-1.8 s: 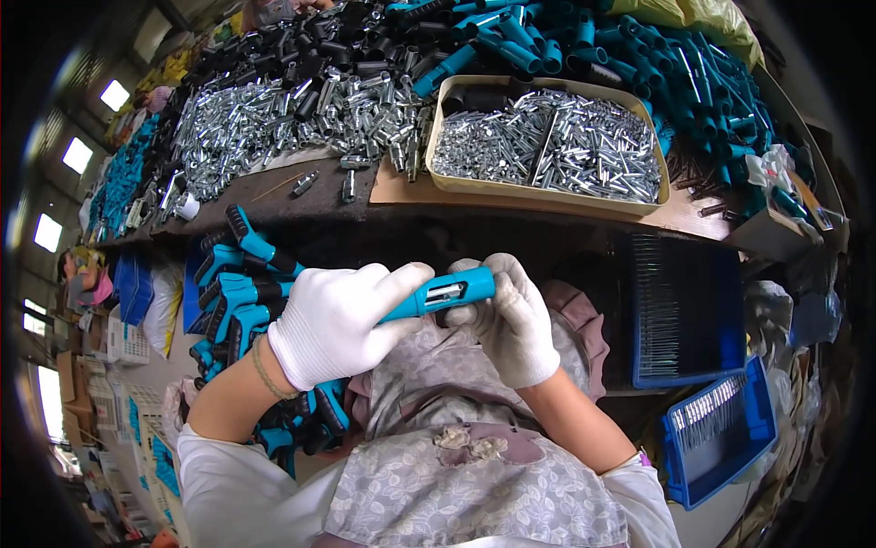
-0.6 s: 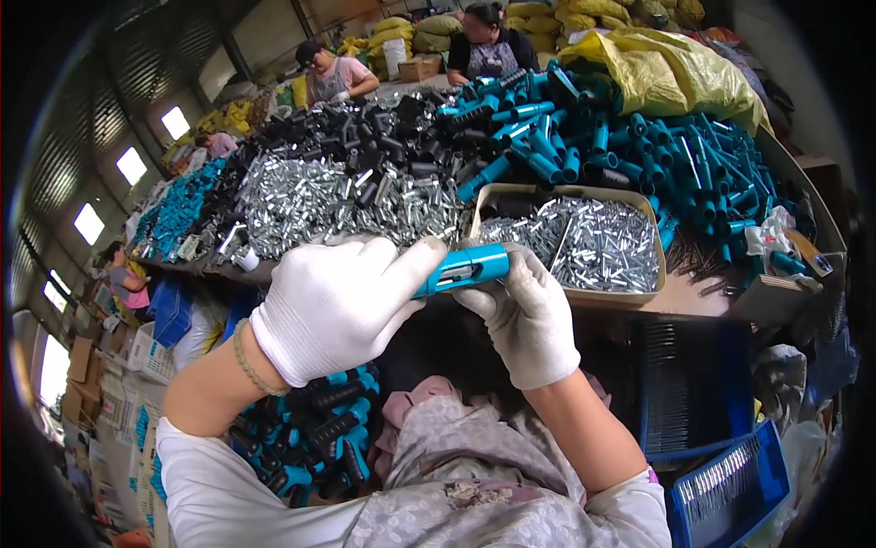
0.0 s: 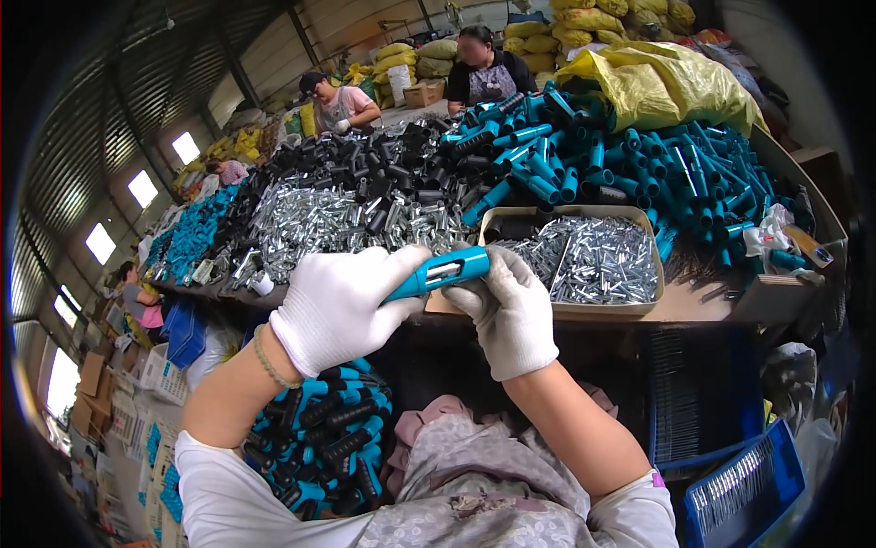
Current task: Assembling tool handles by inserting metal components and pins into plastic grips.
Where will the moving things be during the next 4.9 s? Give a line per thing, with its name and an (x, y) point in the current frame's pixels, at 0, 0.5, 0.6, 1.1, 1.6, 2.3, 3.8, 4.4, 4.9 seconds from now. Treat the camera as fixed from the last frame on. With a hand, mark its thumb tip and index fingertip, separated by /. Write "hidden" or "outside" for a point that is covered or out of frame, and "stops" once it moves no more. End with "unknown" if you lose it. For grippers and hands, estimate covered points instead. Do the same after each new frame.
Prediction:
teal plastic handle with metal insert: (435, 273) (444, 311) (446, 314) (451, 339) (456, 367) (479, 434) (490, 436) (494, 448) (489, 452)
small metal pin: hidden hidden hidden hidden hidden hidden (534, 454) (492, 413) (481, 426)
left hand: (413, 307)/(426, 256) (424, 343)/(435, 295) (426, 346)/(435, 300) (432, 367)/(442, 322) (442, 389)/(451, 353) (469, 451)/(481, 424) (480, 454)/(496, 418) (489, 464)/(491, 445) (495, 467)/(498, 448)
right hand: (496, 251)/(474, 248) (503, 293)/(484, 292) (503, 296)/(486, 298) (504, 324)/(493, 326) (511, 356)/(502, 355) (552, 412)/(550, 408) (541, 446)/(530, 437) (501, 410)/(498, 411) (488, 424)/(491, 419)

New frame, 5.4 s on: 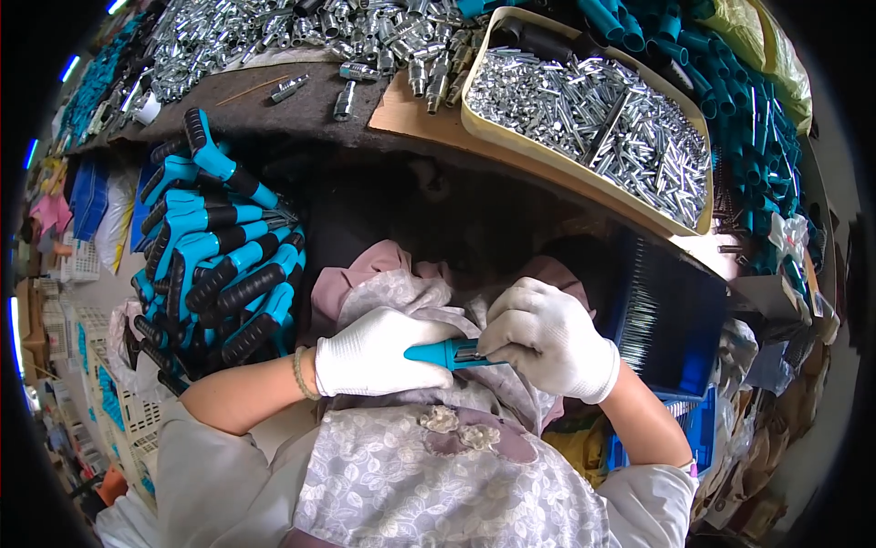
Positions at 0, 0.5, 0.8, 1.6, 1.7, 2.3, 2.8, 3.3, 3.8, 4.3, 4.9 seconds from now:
teal plastic handle with metal insert: (452, 353) (442, 349) (445, 332) (457, 325) (458, 324) (457, 324) (450, 329) (455, 352) (456, 346) (452, 355) (452, 362)
small metal pin: (480, 358) hidden hidden (502, 356) (504, 355) (510, 349) (491, 353) (470, 358) (471, 353) (477, 351) (485, 348)
left hand: (447, 385)/(467, 340) (448, 377)/(461, 341) (435, 361)/(456, 318) (452, 353)/(465, 315) (448, 350)/(469, 312) (448, 354)/(465, 314) (453, 353)/(462, 324) (454, 369)/(452, 345) (443, 366)/(463, 331) (454, 377)/(462, 338) (456, 381)/(453, 355)
right hand: (495, 354)/(488, 348) (474, 360)/(483, 351) (532, 344)/(518, 319) (516, 350)/(493, 329) (516, 348)/(495, 326) (524, 343)/(511, 324) (490, 342)/(491, 333) (479, 352)/(492, 327) (461, 383)/(476, 349) (477, 339)/(477, 339) (481, 349)/(488, 339)

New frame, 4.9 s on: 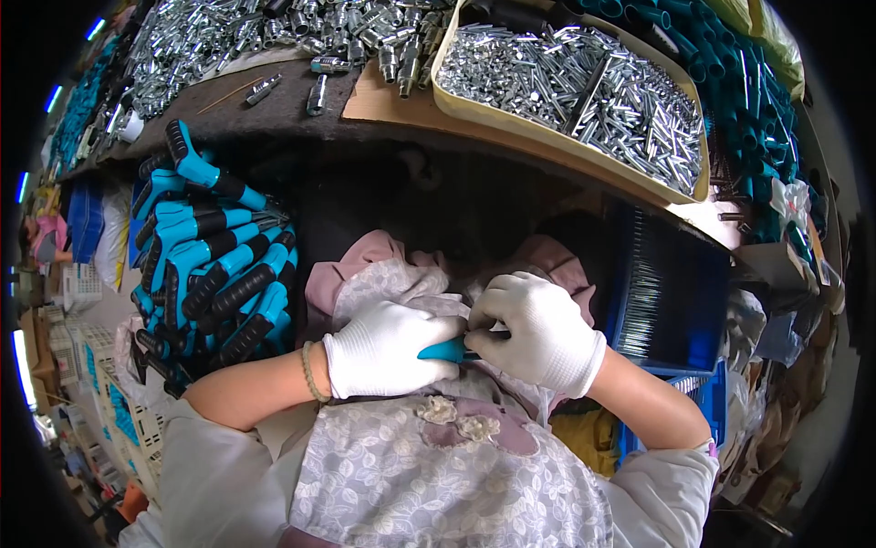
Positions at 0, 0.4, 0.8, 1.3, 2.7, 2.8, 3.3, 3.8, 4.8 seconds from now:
teal plastic handle with metal insert: (448, 351) (458, 343) (455, 338) (451, 348) (460, 346) (460, 345) (456, 348) (456, 352) (452, 327)
left hand: (453, 369)/(448, 343) (455, 362)/(461, 331) (455, 361)/(462, 327) (449, 366)/(452, 335) (447, 356)/(459, 326) (440, 354)/(472, 317) (443, 360)/(469, 323) (448, 372)/(467, 326) (451, 344)/(464, 307)
right hand: (475, 335)/(482, 324) (501, 330)/(504, 321) (492, 357)/(487, 338) (476, 353)/(486, 332) (471, 375)/(499, 344) (471, 375)/(500, 344) (474, 373)/(495, 343) (486, 369)/(499, 347) (485, 329)/(488, 322)

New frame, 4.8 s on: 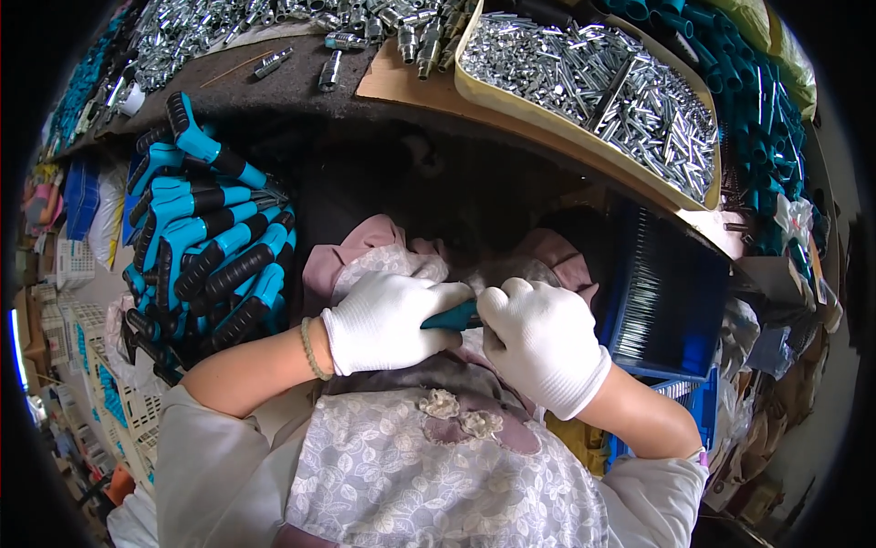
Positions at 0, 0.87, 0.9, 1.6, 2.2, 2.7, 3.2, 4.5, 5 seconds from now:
teal plastic handle with metal insert: (456, 318) (464, 315) (464, 315) (475, 321) (479, 329) (482, 327) (479, 335) (475, 309) (444, 234)
left hand: (454, 336)/(468, 297) (456, 335)/(464, 306) (456, 335)/(463, 305) (460, 343)/(477, 304) (452, 362)/(475, 305) (463, 349)/(483, 308) (461, 357)/(484, 316) (433, 340)/(453, 274) (400, 246)/(452, 248)
right hand: (489, 322)/(494, 314) (503, 314)/(508, 306) (508, 311)/(514, 306) (554, 285)/(541, 281) (505, 313)/(489, 311) (457, 333)/(456, 315) (476, 319)/(466, 298) (492, 339)/(490, 276) (486, 253)/(448, 185)

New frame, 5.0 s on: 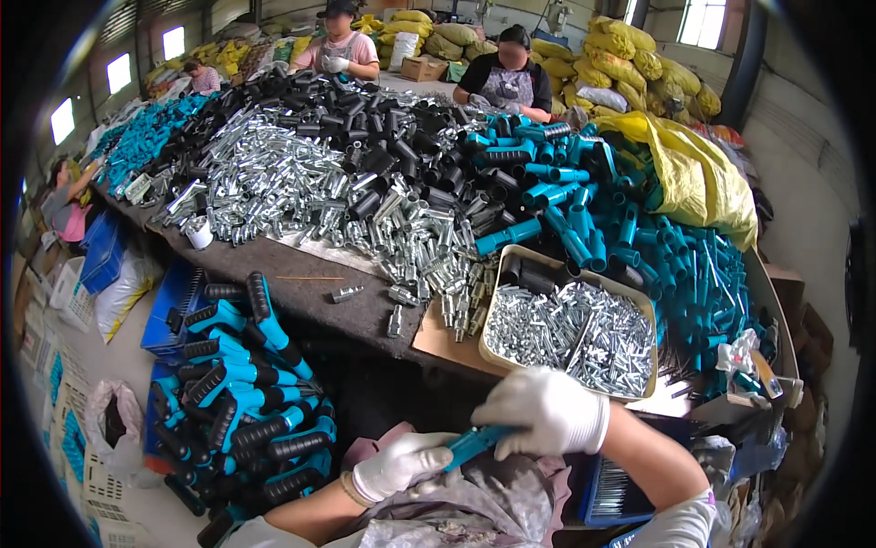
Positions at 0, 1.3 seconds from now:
left hand: (449, 451)/(472, 451) (459, 469)/(459, 430)
right hand: (501, 455)/(480, 417) (484, 450)/(475, 425)

